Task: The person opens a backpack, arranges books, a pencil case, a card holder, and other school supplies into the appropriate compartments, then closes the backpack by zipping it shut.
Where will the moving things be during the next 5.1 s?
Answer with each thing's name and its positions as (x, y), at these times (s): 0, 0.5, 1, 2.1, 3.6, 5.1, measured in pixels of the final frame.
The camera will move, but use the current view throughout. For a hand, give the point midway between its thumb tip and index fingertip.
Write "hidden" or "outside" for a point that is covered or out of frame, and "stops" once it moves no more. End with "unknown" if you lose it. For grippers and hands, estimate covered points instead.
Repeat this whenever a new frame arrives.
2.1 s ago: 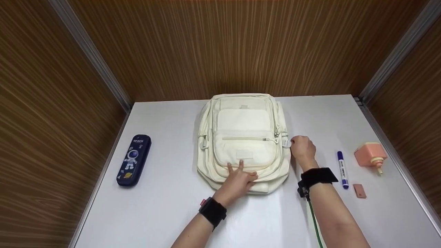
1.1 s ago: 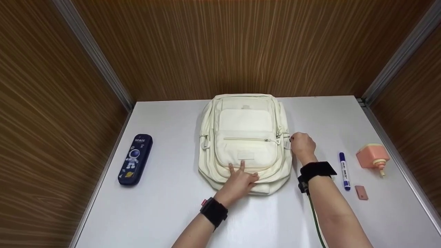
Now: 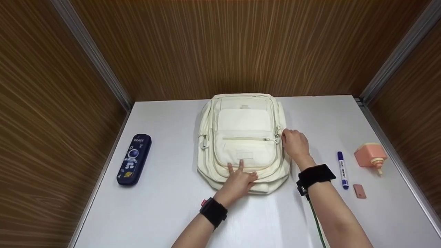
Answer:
left hand: (260, 179) (259, 180) (259, 180) (257, 174) (248, 157) (248, 157)
right hand: (286, 134) (284, 137) (284, 142) (287, 154) (286, 164) (263, 178)

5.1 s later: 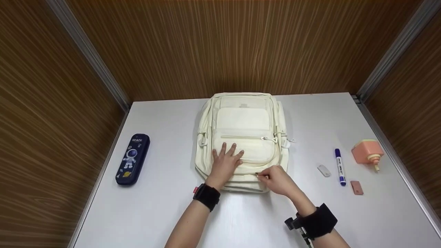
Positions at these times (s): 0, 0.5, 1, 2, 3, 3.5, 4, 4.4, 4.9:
left hand: (247, 155) (247, 157) (258, 175) (253, 172) (229, 170) (226, 172) (226, 172) (220, 167) (218, 165)

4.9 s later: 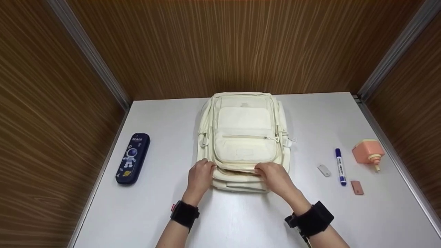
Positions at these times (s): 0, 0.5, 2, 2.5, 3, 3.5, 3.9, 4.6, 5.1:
left hand: (218, 165) (215, 160) (210, 138) (209, 133) (210, 130) (224, 134) (236, 151) (231, 141) (228, 125)
right hand: (258, 169) (260, 169) (264, 168) (264, 168) (265, 168) (264, 164) (267, 155) (274, 141) (315, 130)

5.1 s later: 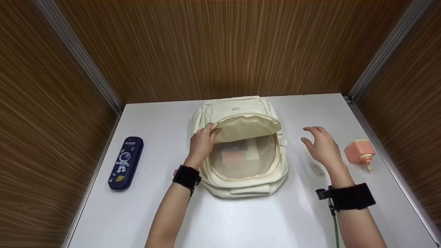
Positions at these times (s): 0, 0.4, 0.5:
right hand: (308, 131) (353, 128) (355, 129)

